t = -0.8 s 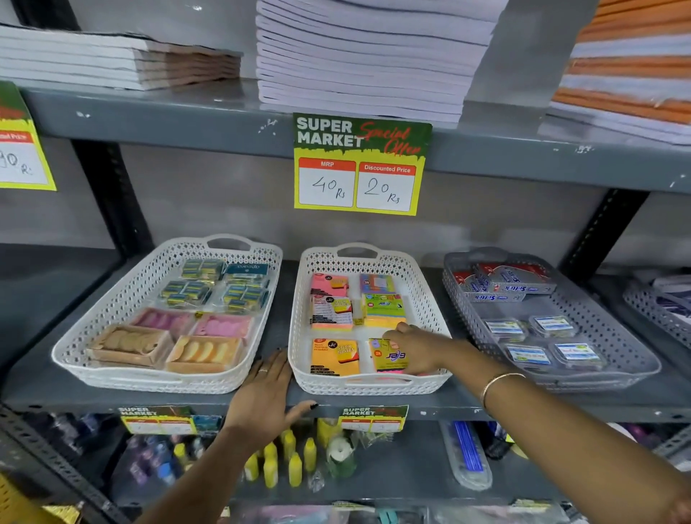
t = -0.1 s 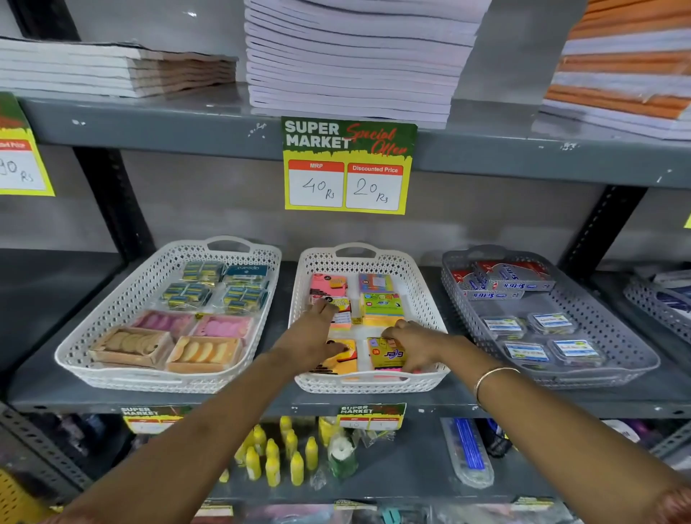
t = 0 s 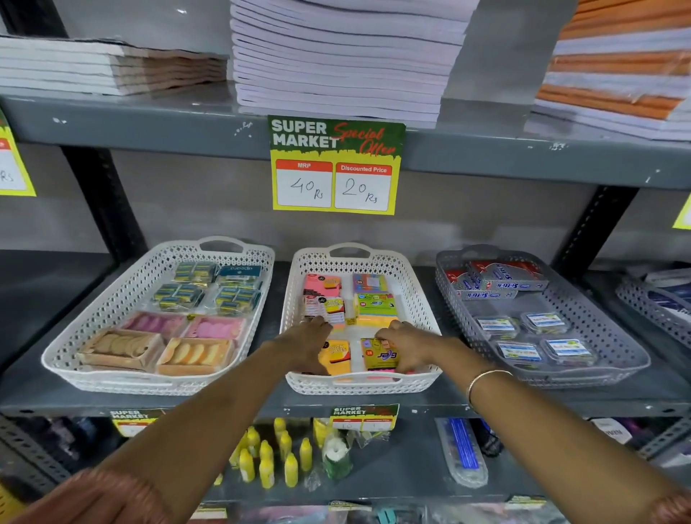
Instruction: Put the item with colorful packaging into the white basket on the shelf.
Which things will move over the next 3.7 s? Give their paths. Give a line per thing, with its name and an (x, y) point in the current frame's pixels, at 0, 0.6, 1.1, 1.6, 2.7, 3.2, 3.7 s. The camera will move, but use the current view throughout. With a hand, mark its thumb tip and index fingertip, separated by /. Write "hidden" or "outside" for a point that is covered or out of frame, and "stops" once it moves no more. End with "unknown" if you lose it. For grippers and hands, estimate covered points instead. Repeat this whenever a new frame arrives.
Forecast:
left hand: (327, 370)/(329, 324) (336, 369)/(338, 323) (491, 325)/(481, 304) (508, 353)/(505, 340) (523, 332)/(515, 302) (266, 284)/(259, 273) (121, 369)/(139, 341)
right hand: (393, 370)/(375, 331) (394, 371)/(378, 324) (564, 324)/(548, 308) (581, 363)/(560, 339) (571, 343)/(550, 309) (344, 289)/(334, 263) (201, 362)/(200, 320)

